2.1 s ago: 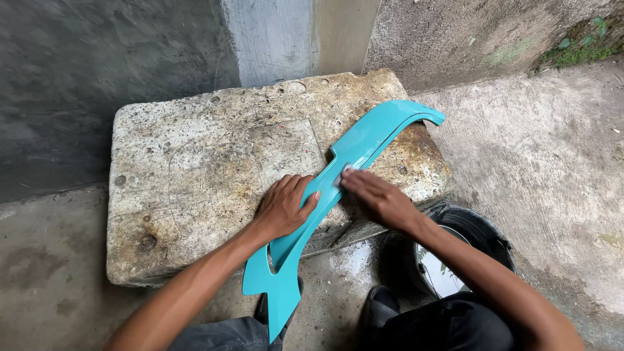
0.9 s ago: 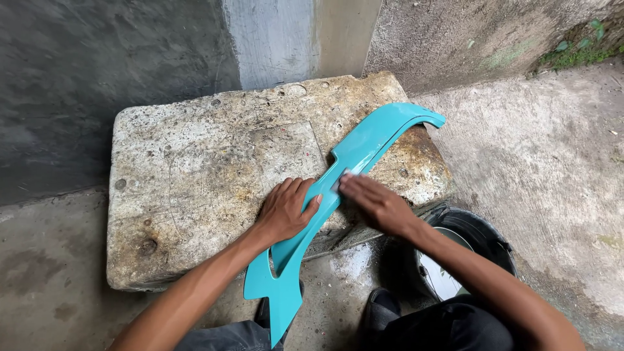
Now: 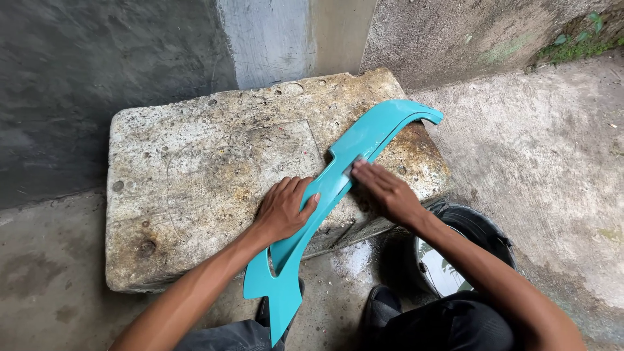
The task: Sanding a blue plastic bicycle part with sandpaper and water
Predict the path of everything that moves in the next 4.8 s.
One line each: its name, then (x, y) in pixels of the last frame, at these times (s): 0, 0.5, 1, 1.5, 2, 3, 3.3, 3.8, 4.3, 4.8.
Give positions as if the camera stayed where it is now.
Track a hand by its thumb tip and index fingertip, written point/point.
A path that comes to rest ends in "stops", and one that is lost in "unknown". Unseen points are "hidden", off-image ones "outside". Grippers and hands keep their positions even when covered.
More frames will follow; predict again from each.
small dark sandpaper piece: (354, 168) (345, 183) (336, 194) (332, 199) (344, 185) (361, 168) (333, 199) (339, 192) (352, 176) (359, 169)
right hand: (367, 190)/(352, 174) (359, 204)/(343, 190) (355, 212)/(336, 203) (352, 216)/(331, 208) (361, 208)/(344, 193) (374, 189)/(360, 173) (352, 218)/(332, 208) (355, 214)/(338, 201) (368, 202)/(351, 184) (373, 192)/(358, 174)

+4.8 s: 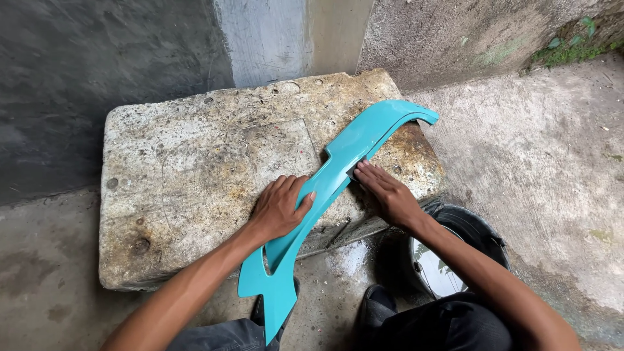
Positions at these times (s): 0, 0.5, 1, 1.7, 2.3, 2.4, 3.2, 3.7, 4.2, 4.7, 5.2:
small dark sandpaper piece: (355, 169) (349, 175) (340, 185) (355, 167) (353, 169) (353, 169) (329, 197) (344, 177) (355, 170) (350, 171) (336, 184)
right hand: (369, 191)/(355, 173) (361, 198)/(347, 182) (358, 205)/(339, 192) (368, 190)/(354, 171) (367, 190)/(352, 173) (364, 192)/(351, 174) (347, 219)/(327, 207) (358, 204)/(343, 185) (369, 193)/(355, 174) (364, 194)/(349, 175) (354, 207)/(335, 191)

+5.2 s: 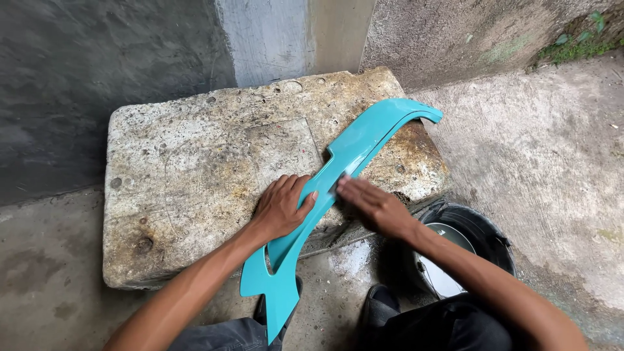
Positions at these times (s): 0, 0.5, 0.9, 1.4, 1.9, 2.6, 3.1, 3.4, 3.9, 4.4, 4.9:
small dark sandpaper piece: (338, 183) (329, 196) (338, 184) (352, 168) (358, 165) (348, 176) (355, 171) (332, 195) (330, 197) (335, 190) (343, 179)
right hand: (357, 207)/(337, 191) (349, 216)/(329, 204) (355, 208)/(337, 193) (369, 190)/(354, 172) (370, 187)/(358, 168) (360, 202)/(349, 184) (367, 194)/(353, 176) (353, 213)/(330, 203) (348, 217)/(330, 205) (352, 214)/(334, 199) (360, 206)/(343, 187)

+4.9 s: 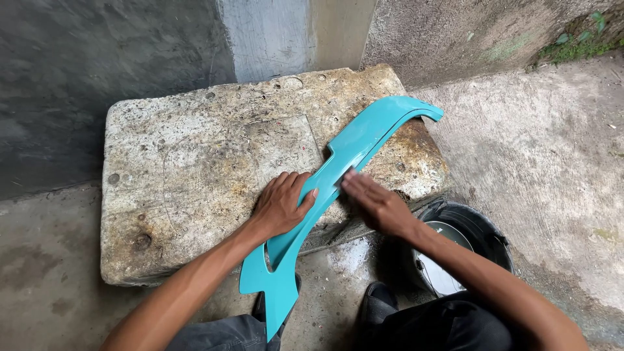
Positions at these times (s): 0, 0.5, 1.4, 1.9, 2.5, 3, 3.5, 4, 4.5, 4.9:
small dark sandpaper piece: (343, 177) (354, 169) (322, 201) (323, 204) (332, 195) (332, 193) (342, 181) (356, 167) (361, 163) (352, 173)
right hand: (360, 204)/(343, 186) (365, 193)/(353, 176) (341, 221)/(321, 209) (343, 225)/(320, 212) (351, 214)/(331, 203) (348, 214)/(331, 201) (358, 207)/(341, 189) (365, 193)/(353, 173) (371, 189)/(359, 168) (366, 196)/(349, 180)

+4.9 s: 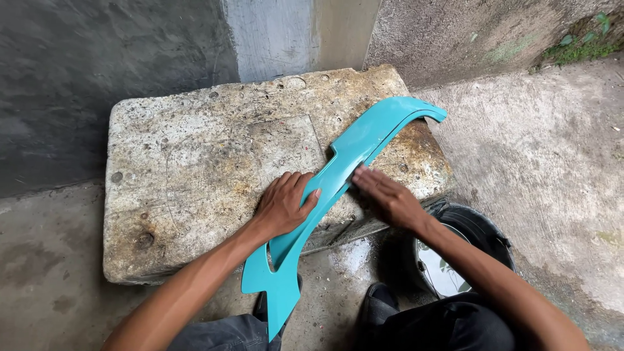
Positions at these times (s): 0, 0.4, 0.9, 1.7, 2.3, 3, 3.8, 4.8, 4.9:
small dark sandpaper piece: (354, 174) (336, 193) (349, 181) (348, 181) (352, 177) (363, 165) (342, 188) (362, 167) (348, 183)
right hand: (368, 196)/(351, 180) (353, 214)/(334, 203) (363, 204)/(345, 187) (363, 203)/(346, 189) (367, 201)/(351, 185) (375, 189)/(362, 170) (358, 210)/(342, 195) (369, 193)/(359, 173) (361, 206)/(344, 190)

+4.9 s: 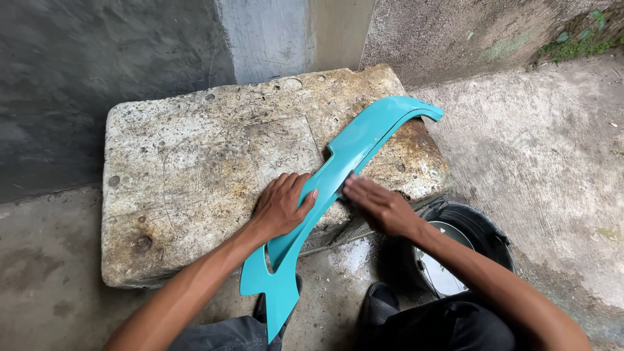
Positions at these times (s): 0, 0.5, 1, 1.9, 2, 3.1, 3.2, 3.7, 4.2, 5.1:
small dark sandpaper piece: (346, 183) (356, 172) (361, 165) (341, 189) (340, 189) (342, 185) (332, 199) (349, 177) (362, 166) (344, 188)
right hand: (360, 207)/(343, 191) (365, 195)/(352, 178) (372, 187)/(360, 169) (358, 208)/(340, 195) (357, 209)/(339, 198) (359, 207)/(342, 195) (351, 215)/(331, 207) (366, 200)/(349, 186) (376, 187)/(361, 170) (361, 206)/(343, 194)

